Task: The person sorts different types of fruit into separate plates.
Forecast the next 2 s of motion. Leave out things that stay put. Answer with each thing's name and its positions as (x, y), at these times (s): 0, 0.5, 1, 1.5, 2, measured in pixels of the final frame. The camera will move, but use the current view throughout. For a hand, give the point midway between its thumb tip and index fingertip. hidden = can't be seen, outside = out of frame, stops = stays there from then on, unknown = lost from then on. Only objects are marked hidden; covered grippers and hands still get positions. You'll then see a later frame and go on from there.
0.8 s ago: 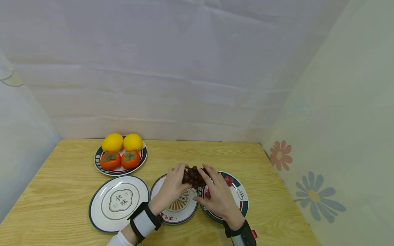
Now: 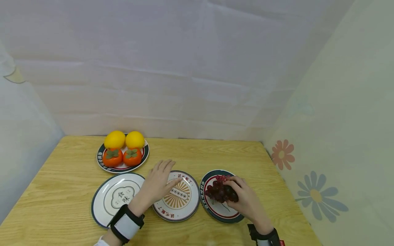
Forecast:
bunch of dark purple grapes: (222, 193) (222, 202) (224, 202) (229, 199) (229, 199)
left hand: (183, 171) (156, 166) (143, 162) (141, 157) (142, 157)
right hand: (228, 195) (230, 206) (224, 202) (208, 188) (202, 189)

